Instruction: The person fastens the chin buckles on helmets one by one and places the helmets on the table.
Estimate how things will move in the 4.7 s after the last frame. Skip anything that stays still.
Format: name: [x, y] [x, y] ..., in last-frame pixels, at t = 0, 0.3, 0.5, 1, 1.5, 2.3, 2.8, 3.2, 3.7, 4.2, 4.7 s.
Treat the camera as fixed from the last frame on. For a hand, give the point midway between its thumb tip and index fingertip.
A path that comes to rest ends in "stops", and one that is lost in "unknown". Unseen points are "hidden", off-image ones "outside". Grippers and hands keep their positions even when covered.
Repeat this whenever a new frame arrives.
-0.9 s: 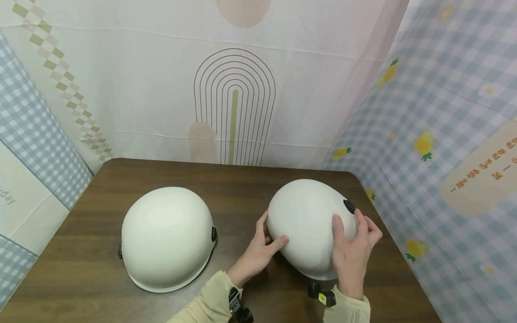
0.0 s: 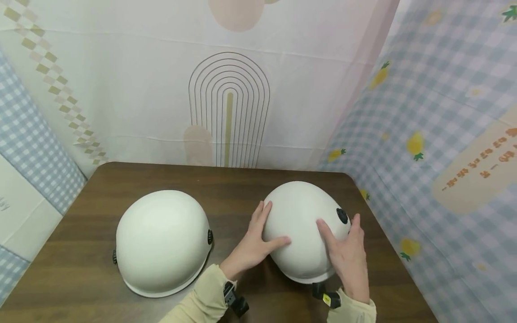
white helmet with chin strap: [306, 231] [304, 231] [301, 230] [299, 229] [300, 230] [294, 231] [291, 231] [289, 231] [287, 231] [282, 234] [280, 236]
left hand: [281, 218] [279, 219] [275, 219] [270, 223] [280, 213] [272, 219] [271, 217] [274, 215] [276, 219] [272, 217] [270, 216]
right hand: [344, 217] [339, 215] [335, 212] [332, 208] [330, 208] [319, 204] [309, 205] [308, 206] [306, 208] [297, 211] [290, 216]

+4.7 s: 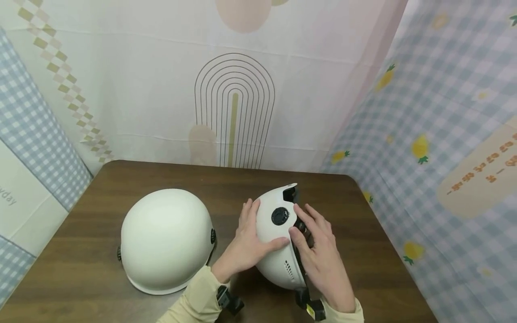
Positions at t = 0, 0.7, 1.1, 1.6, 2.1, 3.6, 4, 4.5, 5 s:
white helmet with chin strap: [284, 236] [282, 233] [283, 235] [279, 235] [277, 237] [277, 238] [276, 239] [276, 242] [274, 243]
left hand: [274, 216] [267, 212] [260, 212] [253, 211] [250, 212] [261, 225] [256, 220] [251, 222] [249, 221]
right hand: [294, 216] [314, 226] [312, 226] [310, 225] [324, 221] [318, 225] [339, 228] [354, 237] [372, 235]

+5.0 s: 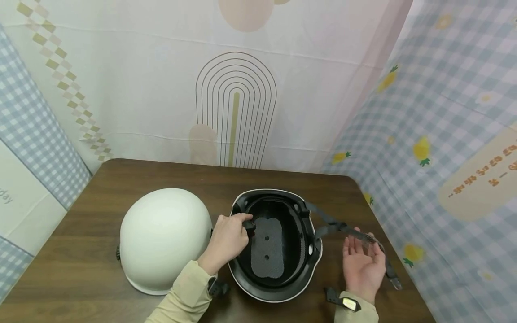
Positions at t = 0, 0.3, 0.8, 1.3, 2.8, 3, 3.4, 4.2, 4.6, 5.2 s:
left hand: [250, 221] [256, 221] [257, 215] [254, 213] [256, 213] [256, 211] [254, 208] [253, 208] [255, 208] [259, 212]
right hand: [373, 236] [388, 245] [411, 259] [391, 235] [325, 258] [325, 258] [333, 243] [344, 225] [332, 222] [294, 222]

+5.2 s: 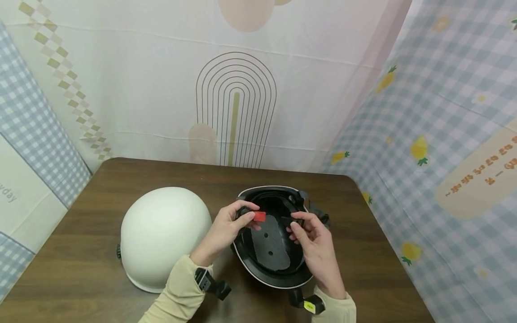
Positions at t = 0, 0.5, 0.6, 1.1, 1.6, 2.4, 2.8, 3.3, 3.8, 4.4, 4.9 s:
left hand: [259, 210] [261, 213] [261, 215] [262, 216] [265, 217] [268, 221] [268, 220] [249, 211] [234, 203] stops
right hand: [293, 220] [279, 219] [279, 219] [276, 221] [276, 221] [274, 222] [275, 221] [280, 229] [244, 245] [238, 242] [240, 236]

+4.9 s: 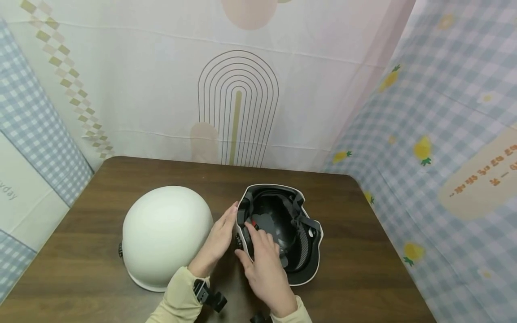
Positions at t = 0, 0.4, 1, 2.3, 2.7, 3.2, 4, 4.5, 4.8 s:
white helmet with chin strap: [279, 234] [277, 233] [269, 231] [267, 231] [267, 231] [270, 230] [276, 229] stops
left hand: [239, 204] [242, 202] [241, 200] [242, 199] [242, 199] [244, 199] [248, 201] stops
right hand: [242, 236] [249, 230] [264, 219] [273, 211] [273, 209] [283, 205] [295, 200] [296, 200] [299, 201]

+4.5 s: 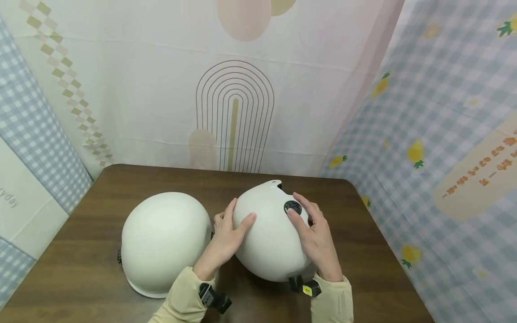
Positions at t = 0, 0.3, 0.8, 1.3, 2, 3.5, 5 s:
left hand: [247, 204] [247, 205] [253, 204] [258, 204] [259, 203] [253, 201] [246, 204]
right hand: [292, 203] [295, 203] [301, 202] [309, 203] [311, 203] [308, 203] [286, 216]

